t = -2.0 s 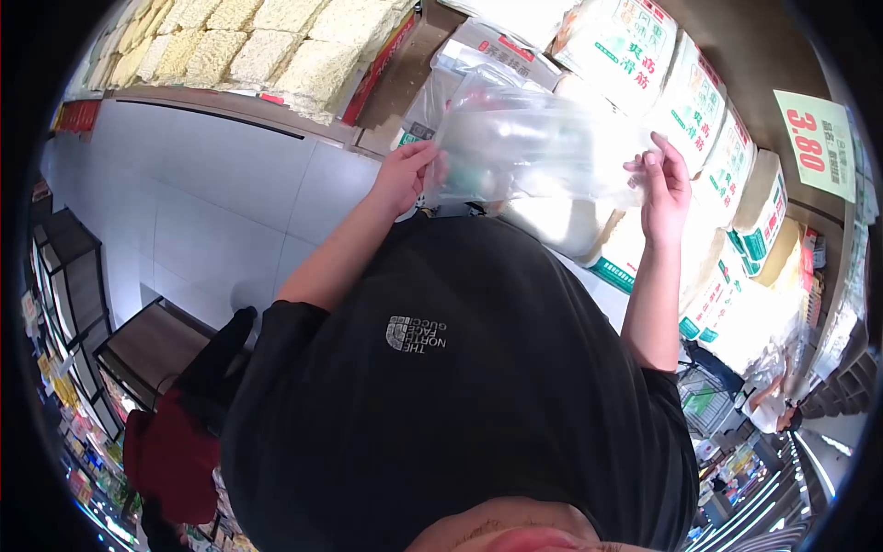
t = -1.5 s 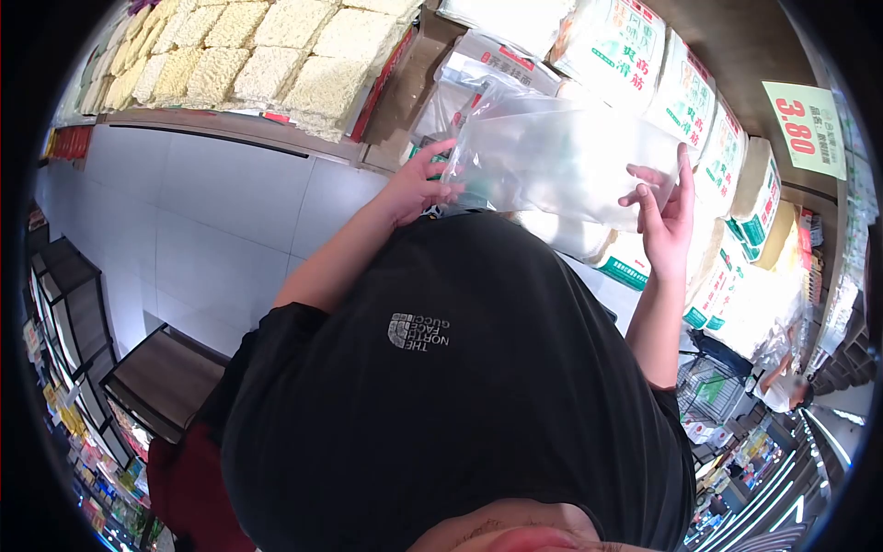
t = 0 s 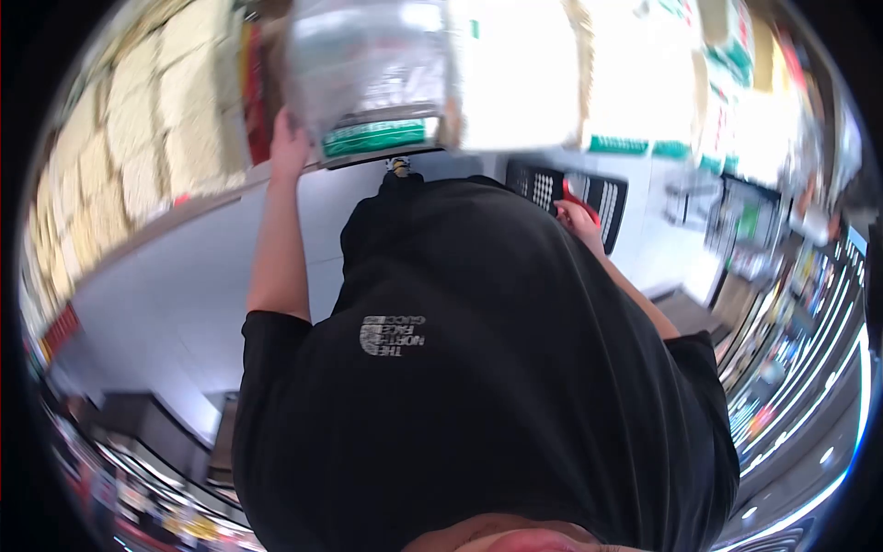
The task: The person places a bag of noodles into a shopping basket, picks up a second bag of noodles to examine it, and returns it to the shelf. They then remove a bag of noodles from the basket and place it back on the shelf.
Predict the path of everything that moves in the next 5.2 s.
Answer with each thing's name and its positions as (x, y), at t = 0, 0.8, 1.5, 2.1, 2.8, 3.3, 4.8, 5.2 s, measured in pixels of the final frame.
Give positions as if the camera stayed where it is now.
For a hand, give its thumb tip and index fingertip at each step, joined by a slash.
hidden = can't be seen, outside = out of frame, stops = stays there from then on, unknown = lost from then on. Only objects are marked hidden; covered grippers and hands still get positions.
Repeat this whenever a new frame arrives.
black shopping basket with red handle: (568, 201) (600, 241) (591, 250) (585, 241) (584, 273) (545, 282) (429, 273) (409, 288)
left hand: (301, 125)/(284, 109) (343, 205)/(324, 183) (544, 279)/(578, 267) (530, 289)/(530, 277) (541, 325)/(534, 317) (517, 330)/(511, 328) (497, 301)/(485, 299) (498, 296)/(482, 295)
right hand: (560, 217)/(558, 202) (568, 263)/(566, 264) (552, 293)/(553, 289) (538, 311)/(541, 306) (567, 327)/(567, 321) (550, 330)/(550, 325) (513, 276)/(503, 273) (490, 262)/(478, 261)

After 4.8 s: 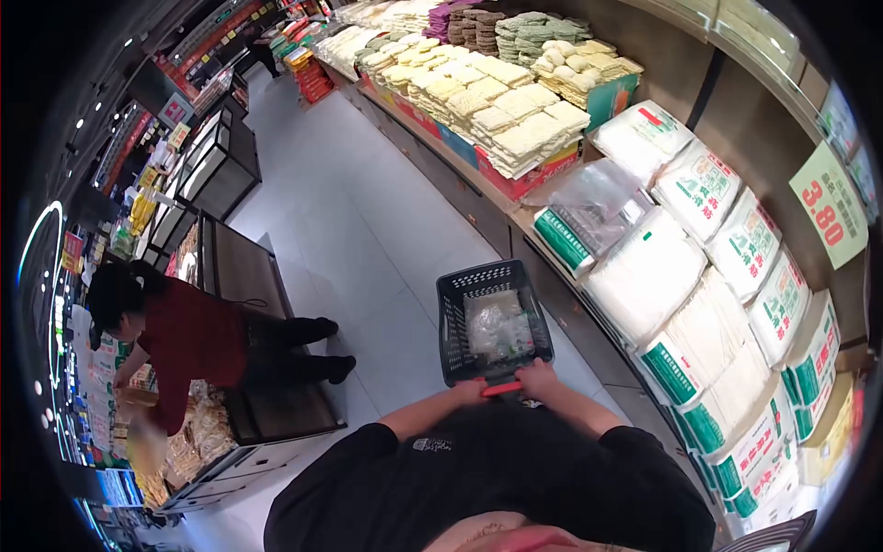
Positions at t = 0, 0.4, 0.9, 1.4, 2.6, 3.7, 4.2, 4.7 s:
black shopping basket with red handle: (493, 324) (476, 312) (463, 286) (459, 246) (385, 186) (358, 156) (341, 144) (344, 131)
left hand: (490, 403)/(484, 397) (502, 386)/(492, 381) (490, 348)/(482, 347) (463, 314)/(462, 307) (405, 221)/(404, 226) (369, 179)/(369, 186) (350, 157)/(351, 164) (345, 146)/(345, 153)
right hand: (525, 389)/(521, 383) (526, 362)/(520, 356) (514, 356)/(496, 323) (493, 302)/(473, 290) (435, 211)/(417, 201) (395, 164)/(380, 163) (286, 92)/(279, 88) (295, 80)/(291, 81)

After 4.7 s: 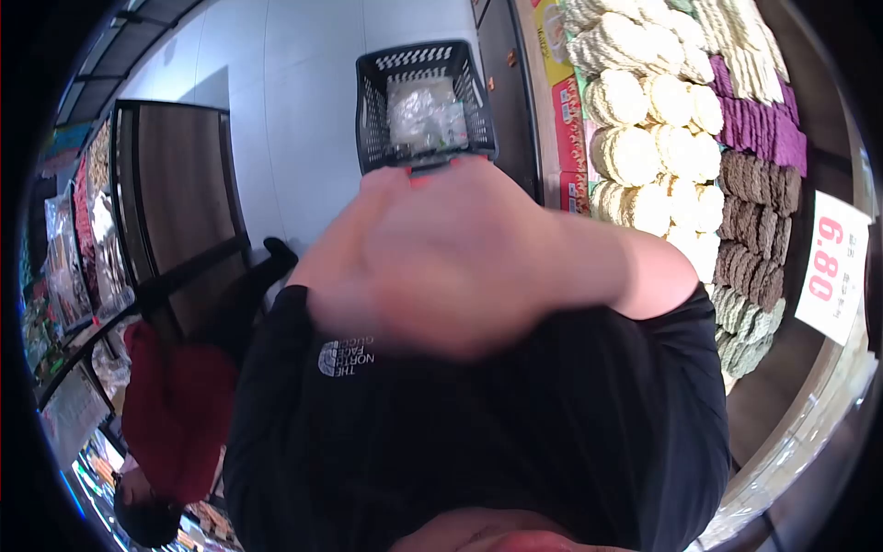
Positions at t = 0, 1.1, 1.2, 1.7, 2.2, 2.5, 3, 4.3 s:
black shopping basket with red handle: (424, 108) (346, 28) (346, 24) outside outside outside outside outside
left hand: (414, 191)/(404, 180) (349, 96)/(347, 97) (346, 92)/(345, 95) (357, 56)/(353, 62) (362, 15)/(351, 24) (348, 2)/(343, 10) outside outside
right hand: (382, 326)/(340, 298) (391, 93)/(399, 91) (391, 88)/(399, 88) (399, 49)/(407, 48) (400, 5)/(406, 9) outside outside outside

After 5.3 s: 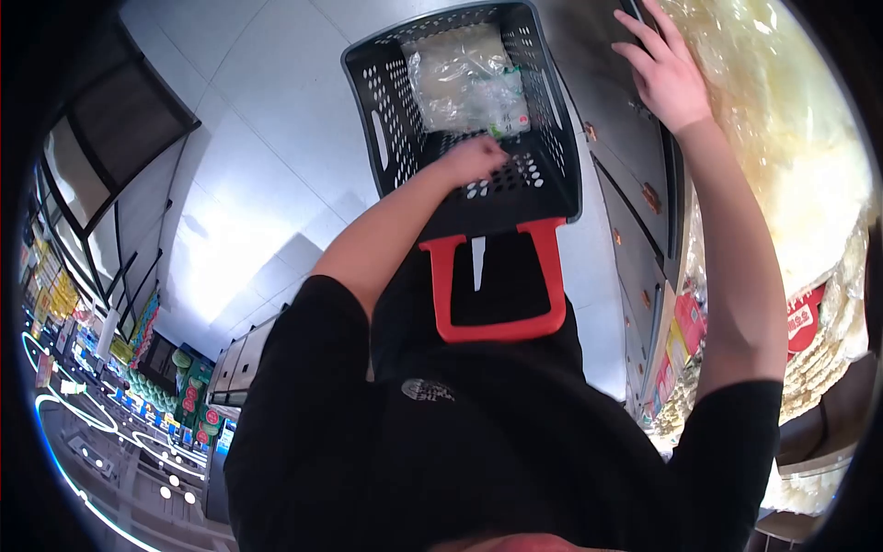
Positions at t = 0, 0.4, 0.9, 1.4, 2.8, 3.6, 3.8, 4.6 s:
clear bag of white vermicelli noodles: (459, 83) (459, 83) (459, 83) (465, 103) (460, 120) (453, 147) (456, 199) (480, 529)
crumpled clear plastic bag: (455, 76) (455, 76) (464, 68) (439, 51) stops
left hand: (506, 160)/(499, 159) (438, 111)/(433, 108) (443, 68)/(446, 54) (456, 104)/(451, 99) (437, 126)/(445, 97) (429, 162)/(448, 141) (421, 217)/(433, 181) outside/(455, 523)
right hand: (645, 73)/(623, 50) (654, 65)/(632, 50) (659, 67)/(636, 53) (655, 66)/(629, 54) (654, 60)/(628, 49) (637, 72)/(626, 58) (637, 86)/(626, 56) (590, 517)/(521, 535)

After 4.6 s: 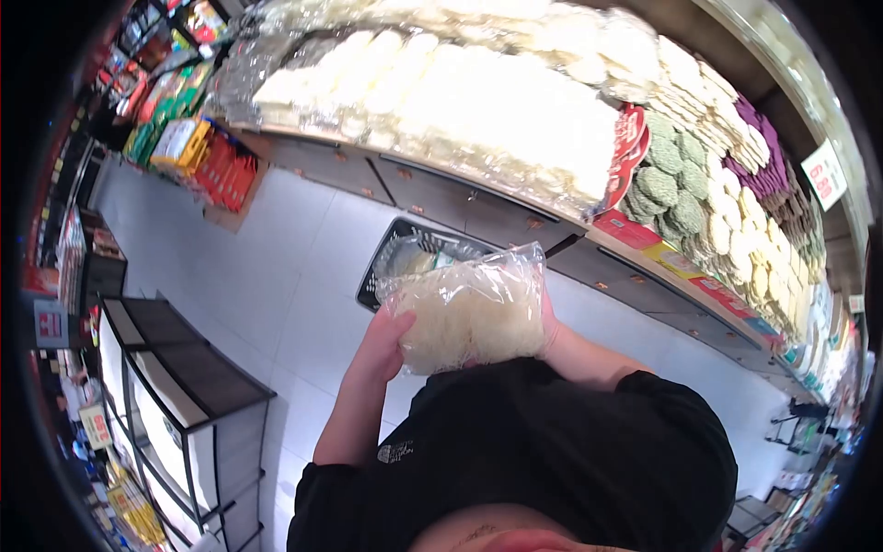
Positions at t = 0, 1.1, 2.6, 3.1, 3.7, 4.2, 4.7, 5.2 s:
clear bag of white vermicelli noodles: (466, 312) (692, 256) (735, 140) (736, 141) (729, 130) (722, 126) (712, 127) (702, 124)
left hand: (415, 314)/(421, 286) (674, 241)/(665, 232) (663, 140)/(658, 147) (724, 191)/(708, 166) (728, 181)/(728, 200) (718, 172)/(723, 191) (703, 170)/(708, 191) (694, 176)/(696, 190)
right hand: (535, 252)/(468, 270) (719, 270)/(696, 246) (739, 182)/(726, 162) (734, 186)/(728, 160) (726, 166)/(707, 151) (714, 161)/(699, 147) (710, 163)/(695, 148) (702, 169)/(690, 153)

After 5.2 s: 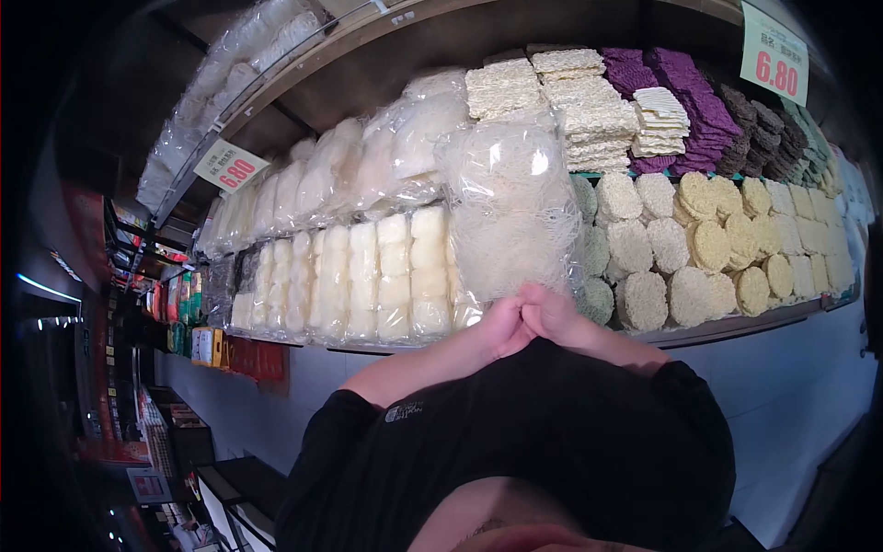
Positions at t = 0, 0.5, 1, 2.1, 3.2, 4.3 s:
clear bag of white vermicelli noodles: (510, 210) (530, 211) (532, 218) (517, 225) (353, 227) (351, 151)
left hand: (532, 292)/(554, 298) (542, 295)/(561, 295) (544, 294)/(564, 293) (541, 297)/(555, 298) (406, 265)/(431, 245) (352, 157)/(369, 161)
right hand: (526, 290)/(508, 270) (539, 285)/(520, 267) (543, 279)/(525, 267) (531, 276)/(514, 267) (431, 282)/(439, 241) (517, 347)/(514, 337)

